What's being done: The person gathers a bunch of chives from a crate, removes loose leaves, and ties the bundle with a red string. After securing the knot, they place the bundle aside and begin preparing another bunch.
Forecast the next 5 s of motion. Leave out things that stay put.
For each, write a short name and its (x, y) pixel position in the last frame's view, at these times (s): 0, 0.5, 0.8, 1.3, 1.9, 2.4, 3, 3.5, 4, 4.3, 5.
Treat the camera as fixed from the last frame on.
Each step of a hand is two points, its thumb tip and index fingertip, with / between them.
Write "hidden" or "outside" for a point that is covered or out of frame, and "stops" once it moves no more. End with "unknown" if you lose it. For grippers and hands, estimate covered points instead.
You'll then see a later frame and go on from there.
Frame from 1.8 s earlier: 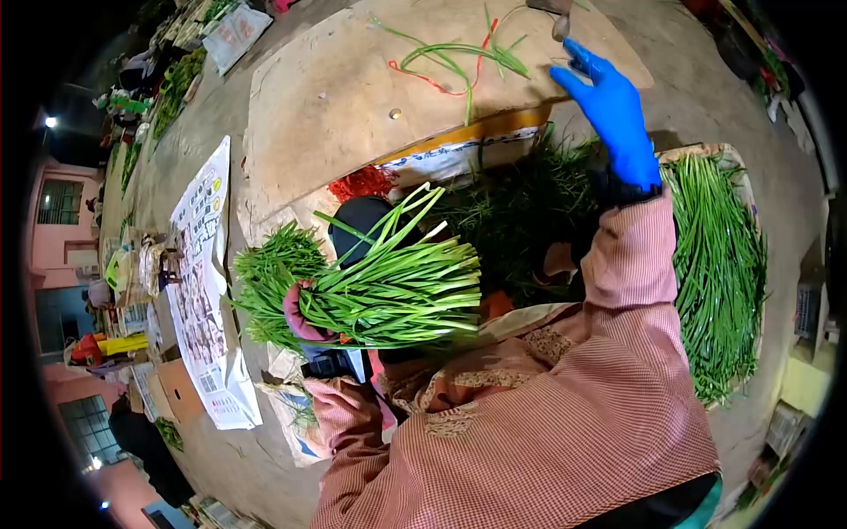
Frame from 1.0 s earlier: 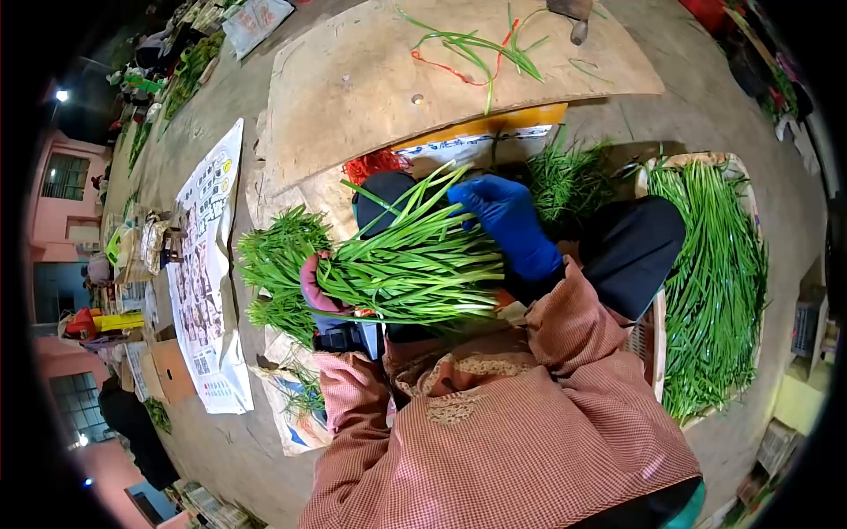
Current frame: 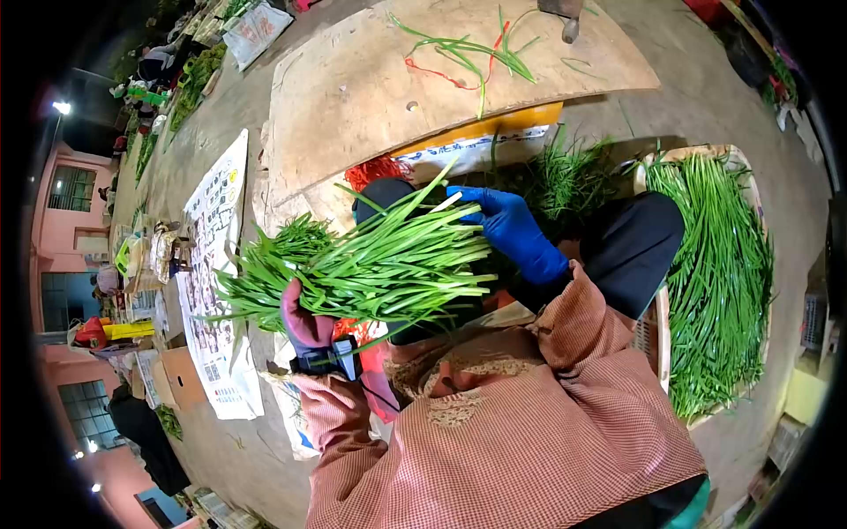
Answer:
bunch of green chives: (371, 264) (360, 264) (356, 256) (368, 236) (368, 239) (377, 236) (362, 251) stops
left hand: (293, 284)/(306, 264) (288, 269)/(299, 253) (304, 270)/(299, 258) (302, 255)/(304, 245) (310, 262)/(303, 252) (315, 260)/(310, 248) (308, 256)/(317, 238) (308, 254)/(316, 235) (309, 254)/(317, 235) (308, 252)/(314, 233) (310, 246)/(315, 228)
right hand: (464, 211)/(454, 189) (511, 211)/(514, 220) (456, 290)/(471, 291) (510, 223)/(517, 235) (482, 211)/(482, 217) (471, 192)/(475, 162) (503, 237)/(506, 243) (447, 244)/(451, 256) (550, 199)/(557, 176) (439, 239)/(442, 227) (519, 211)/(515, 214)

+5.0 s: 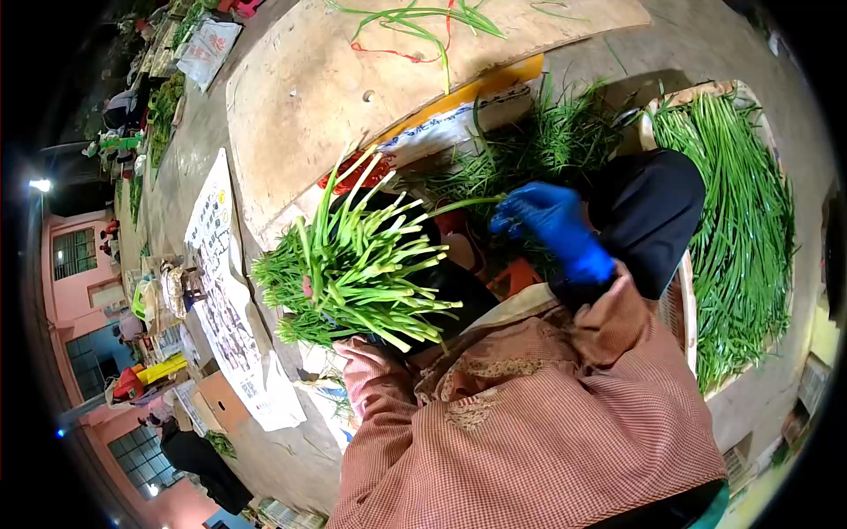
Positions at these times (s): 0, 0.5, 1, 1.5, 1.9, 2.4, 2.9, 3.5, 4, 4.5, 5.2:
left hand: (301, 268)/(302, 247) (302, 270)/(303, 250) (300, 279)/(297, 259) stops
right hand: (510, 198)/(506, 202) (458, 230)/(458, 218) (442, 205)/(439, 185) (420, 236)/(425, 223) (450, 230)/(450, 219) (509, 183)/(502, 168) (428, 214)/(436, 214) (468, 220)/(464, 201) (429, 345)/(418, 334) (432, 235)/(431, 218) (491, 203)/(504, 204)

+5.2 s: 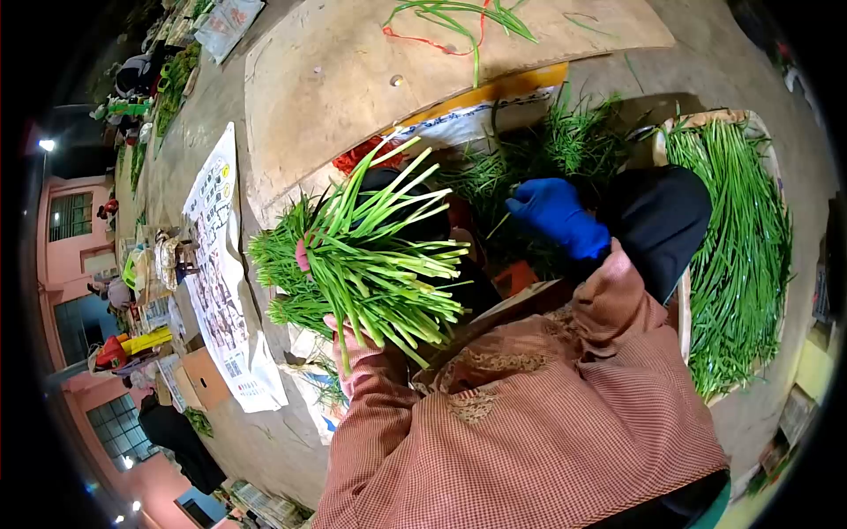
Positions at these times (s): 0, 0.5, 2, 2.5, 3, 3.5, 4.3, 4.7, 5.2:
right hand: (507, 199)/(518, 202) (472, 235)/(469, 237) (428, 240)/(418, 233) (426, 234)/(418, 218) (457, 249)/(448, 232) (436, 260)/(424, 233) (555, 203)/(562, 201) (454, 261)/(461, 245) (453, 258)/(470, 260)

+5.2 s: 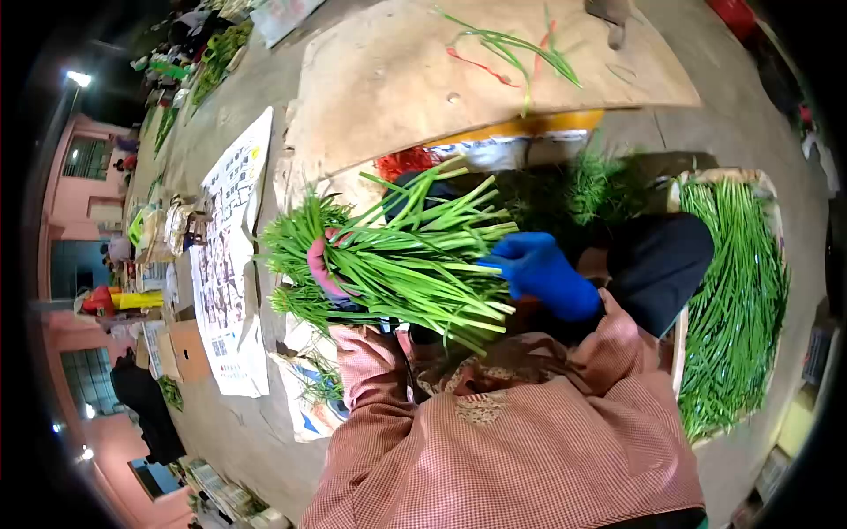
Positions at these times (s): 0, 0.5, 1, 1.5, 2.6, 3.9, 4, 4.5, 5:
bunch of green chives: (394, 262) (391, 260) (388, 266) (390, 272) (356, 219) (542, 131) (539, 131) (476, 124) (443, 134)
left hand: (318, 241)/(328, 232) (317, 239)/(327, 230) (315, 250)/(322, 239) (319, 262)/(320, 250) (321, 186)/(343, 168) (350, 136)/(373, 119) (382, 130)/(400, 112) (434, 176)/(480, 136) (443, 168)/(472, 156)
right hand: (487, 260)/(501, 265) (524, 221)/(521, 202) (453, 220)/(449, 223) (606, 194)/(608, 177) (428, 223)/(416, 199) (526, 132)/(512, 125) (520, 125)/(501, 120) (478, 85)/(470, 85) (503, 138)/(501, 144)

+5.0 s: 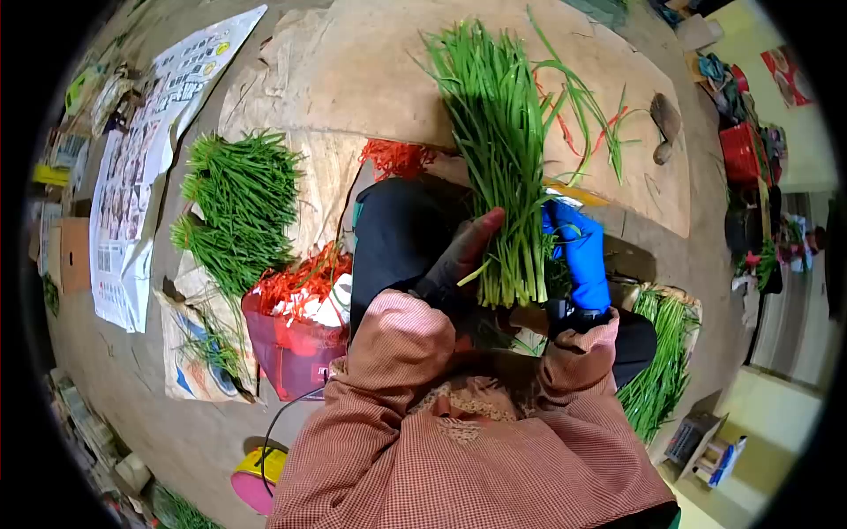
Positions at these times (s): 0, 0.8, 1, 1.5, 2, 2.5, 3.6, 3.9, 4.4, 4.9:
bunch of green chives: (503, 165) (523, 160) (523, 167) (507, 162) (503, 161) (495, 158) (489, 142) (497, 139) (494, 143) (490, 144)
left hand: (496, 209)/(523, 208) (511, 254)/(507, 226) (512, 252)/(521, 241) (491, 247)/(506, 245) (472, 242)/(506, 247) (468, 254)/(494, 256) (473, 213)/(495, 210) (487, 244)/(499, 220) (478, 224)/(491, 224) (475, 222)/(494, 224)
right hand: (561, 208)/(546, 205) (523, 241)/(525, 225) (533, 237)/(526, 229) (519, 240)/(521, 236) (508, 241)/(516, 227) (558, 162)/(566, 142) (489, 251)/(504, 251) (504, 198)/(510, 204) (546, 207)/(540, 214) (641, 238)/(630, 243)

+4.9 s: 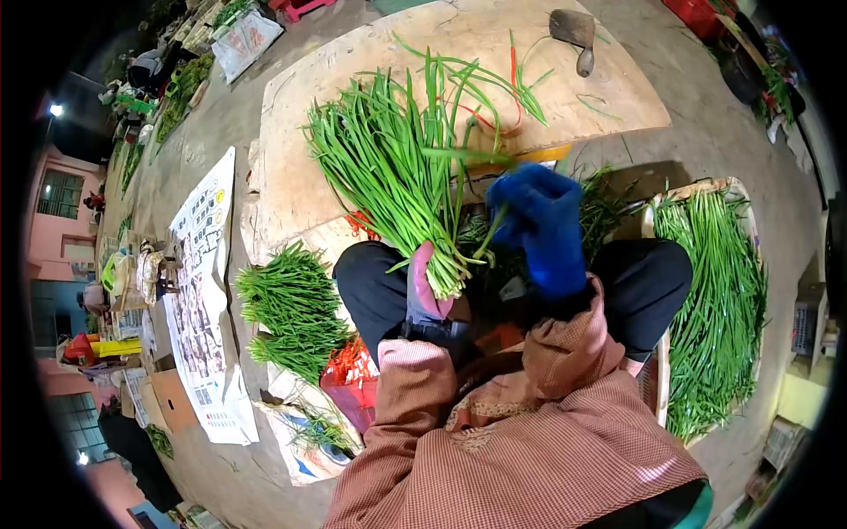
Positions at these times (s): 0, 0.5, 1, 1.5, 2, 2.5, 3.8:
left hand: (422, 244)/(441, 236) (424, 240)/(438, 228) (429, 255)/(430, 228) (408, 243)/(441, 225) (415, 255)/(441, 243) (413, 247)/(436, 232) (414, 236)/(436, 220)
right hand: (506, 180)/(501, 191) (453, 256)/(467, 254) (458, 249)/(467, 243) (460, 230)/(458, 233) (438, 272)/(441, 267) (445, 252)/(440, 231) (591, 256)/(591, 254)

